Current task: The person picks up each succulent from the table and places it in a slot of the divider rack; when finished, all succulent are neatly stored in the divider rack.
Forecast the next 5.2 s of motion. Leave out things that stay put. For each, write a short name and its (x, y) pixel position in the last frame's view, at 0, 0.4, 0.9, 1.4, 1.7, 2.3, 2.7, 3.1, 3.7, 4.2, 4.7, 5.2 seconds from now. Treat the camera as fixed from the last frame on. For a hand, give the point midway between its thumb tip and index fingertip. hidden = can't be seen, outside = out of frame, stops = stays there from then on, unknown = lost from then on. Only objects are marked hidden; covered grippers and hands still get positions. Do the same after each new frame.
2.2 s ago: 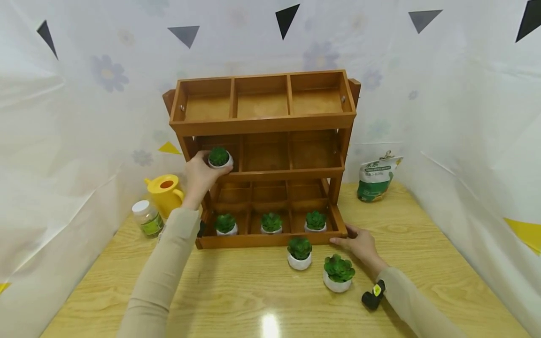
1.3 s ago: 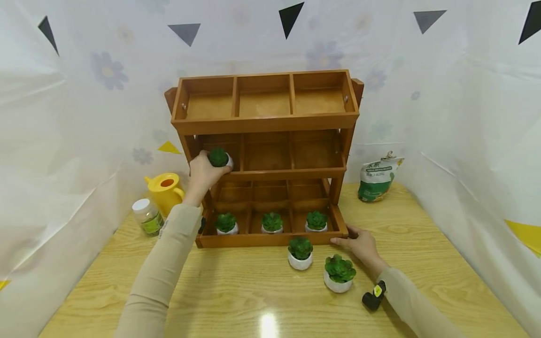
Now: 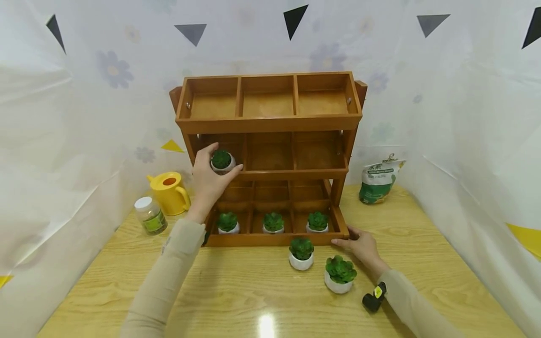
dark green succulent in white pot: (301, 253) (301, 253) (301, 253) (301, 253) (301, 252) (302, 251) (301, 252) (298, 247) (283, 210) (274, 192) (267, 171) (266, 161)
left hand: (232, 155) (269, 186) (298, 227) (304, 251) (305, 253) (308, 253) (308, 255) (306, 249) (289, 211) (278, 193) (271, 173) (270, 161)

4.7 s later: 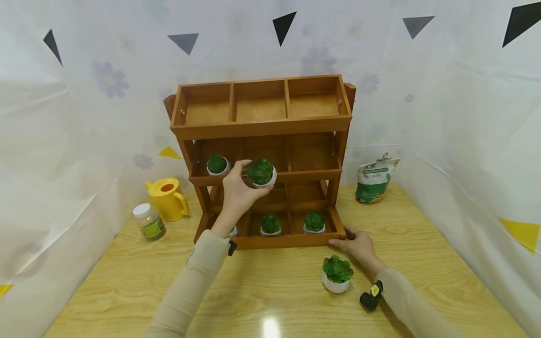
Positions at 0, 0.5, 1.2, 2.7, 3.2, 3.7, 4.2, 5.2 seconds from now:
dark green succulent in white pot: (261, 174) (260, 164) (264, 157) (267, 160) stops
left hand: (265, 175) (264, 164) (269, 158) (270, 161) (270, 161) (269, 159) (266, 160) (330, 252)

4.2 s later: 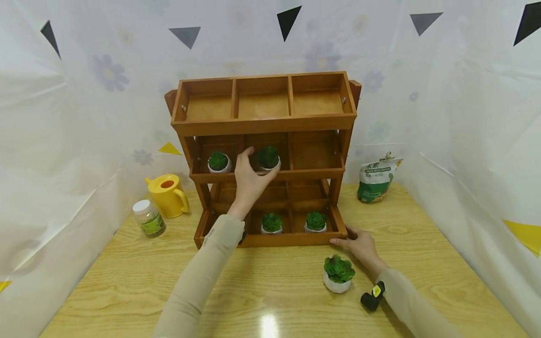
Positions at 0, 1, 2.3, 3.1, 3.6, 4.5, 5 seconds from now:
large leafy succulent in white pot: (338, 273) (338, 273) (340, 273) (337, 270) (334, 252) (320, 205) (319, 183)
left hand: (268, 158) (332, 252) (344, 272) (340, 273) (339, 253) (326, 205) (325, 181)

